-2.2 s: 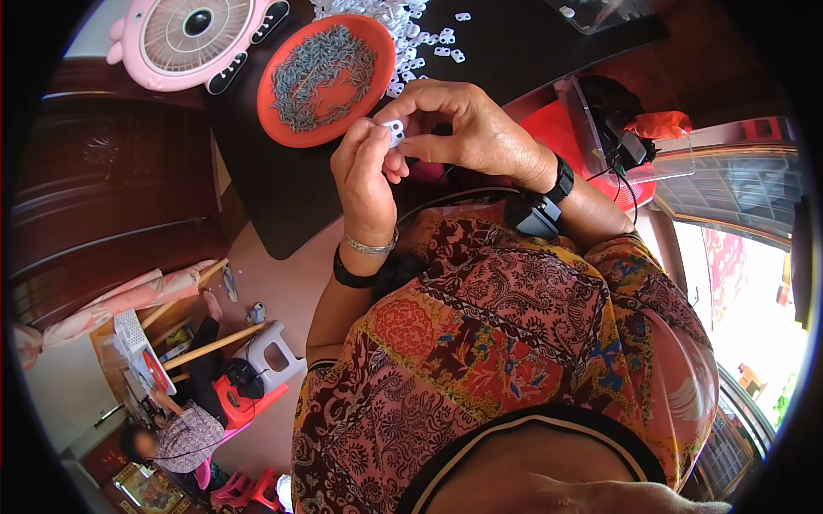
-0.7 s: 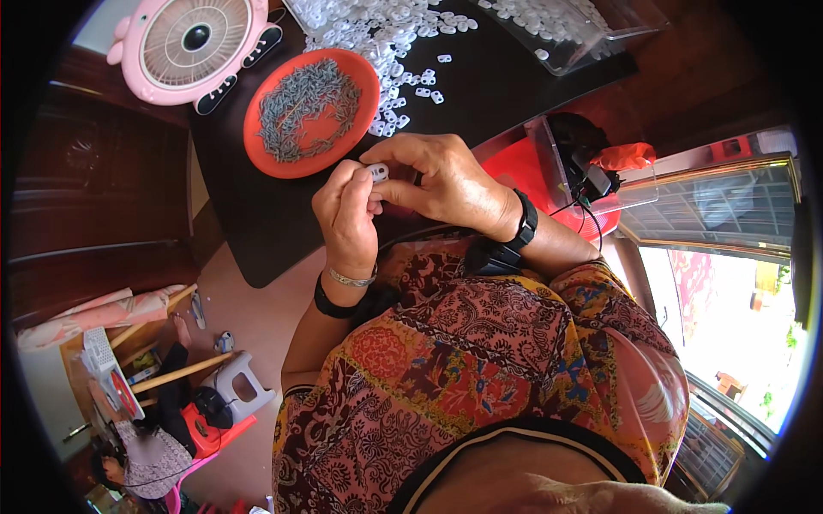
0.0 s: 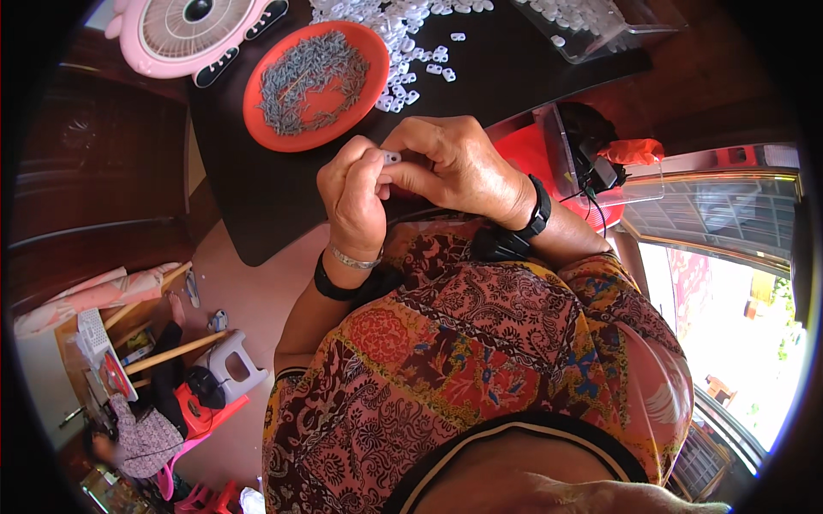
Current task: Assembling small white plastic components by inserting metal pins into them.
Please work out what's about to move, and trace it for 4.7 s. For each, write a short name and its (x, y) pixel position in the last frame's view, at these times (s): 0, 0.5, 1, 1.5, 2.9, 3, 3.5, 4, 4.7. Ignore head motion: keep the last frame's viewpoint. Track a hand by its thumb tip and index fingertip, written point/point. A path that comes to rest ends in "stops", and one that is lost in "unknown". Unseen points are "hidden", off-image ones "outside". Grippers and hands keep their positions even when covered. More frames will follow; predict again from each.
white plastic two-hole shell: hidden hidden (444, 50) hidden (369, 155) (367, 150) (329, 158) stops
left hand: (369, 148)/(384, 166) (351, 145)/(369, 167) (352, 148)/(368, 167) (356, 146)/(373, 157) (350, 147)/(369, 154) (350, 146)/(370, 154) (320, 157)/(337, 164) stops

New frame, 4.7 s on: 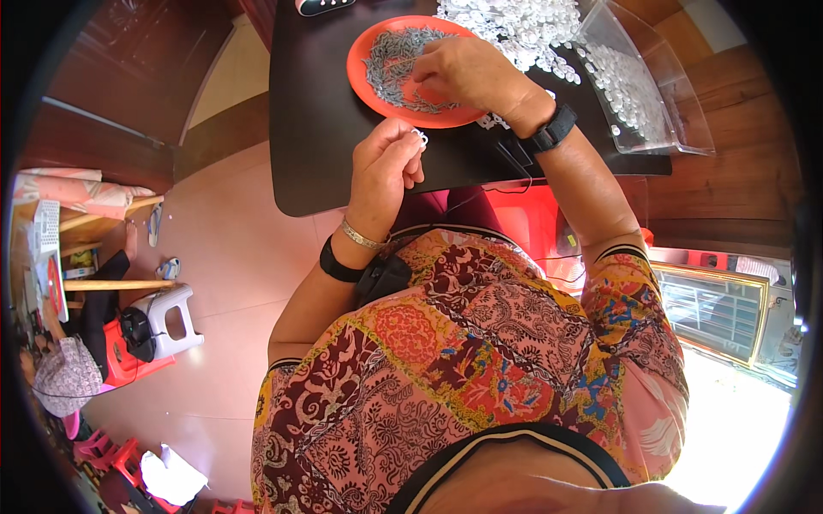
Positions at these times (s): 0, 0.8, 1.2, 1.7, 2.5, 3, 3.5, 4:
small gray metal pin: hidden hidden (443, 92) (443, 142) (437, 140) stops
left hand: (413, 135)/(419, 151) (414, 137)/(415, 149) (411, 135)/(413, 146) (432, 146)/(431, 157) (440, 153)/(435, 167) (425, 145)/(427, 159) unknown
right hand: (431, 81)/(425, 75) (432, 74)/(427, 65) (451, 94)/(443, 92) (455, 129)/(447, 141) (446, 149)/(453, 149) (535, 92)/(534, 86) (493, 120)/(493, 110) (515, 51)/(508, 40)

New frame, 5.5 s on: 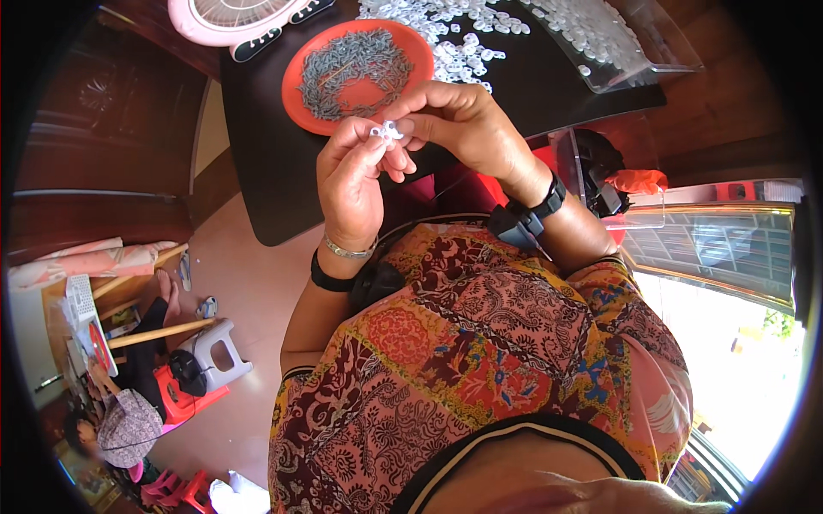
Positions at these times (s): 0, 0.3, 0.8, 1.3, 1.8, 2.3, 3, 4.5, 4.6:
white plastic two-hole shell: (379, 134) (378, 138) (380, 140) (384, 141) (386, 141) (385, 138) (391, 144) (396, 153) (397, 152)
white plastic two-hole shell: (392, 130) (389, 136) (400, 116) (393, 124) (388, 132) (386, 128) (391, 139) (397, 149) (397, 148)
left hand: (372, 136)/(385, 143) (371, 140)/(383, 148) (379, 142)/(383, 156) (384, 144)/(384, 158) (386, 144)/(388, 157) (378, 139)/(390, 149) (382, 136)/(396, 146) (380, 144)/(395, 167) (380, 144)/(395, 163)
right hand: (406, 125)/(389, 117) (404, 138)/(387, 132) (415, 106)/(401, 103) (407, 114)/(395, 113) (403, 128)/(391, 123) (397, 148)/(386, 124) (400, 163)/(388, 132) (402, 167)/(400, 142) (403, 166)/(399, 141)

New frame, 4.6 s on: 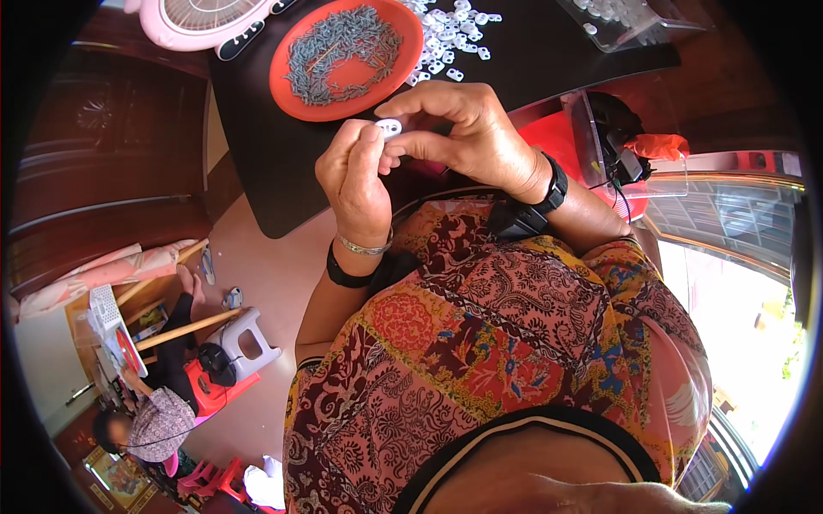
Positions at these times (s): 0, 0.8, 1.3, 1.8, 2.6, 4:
left hand: (369, 125)/(390, 143) (367, 128)/(384, 151) (366, 124)/(380, 135) (385, 131)/(391, 150) (367, 123)/(386, 138) (377, 135)/(388, 159)
right hand: (396, 146)/(389, 120) (397, 153)/(386, 124) (395, 143)/(393, 136) (398, 150)/(402, 155) (390, 151)/(396, 121) (397, 161)/(390, 130)

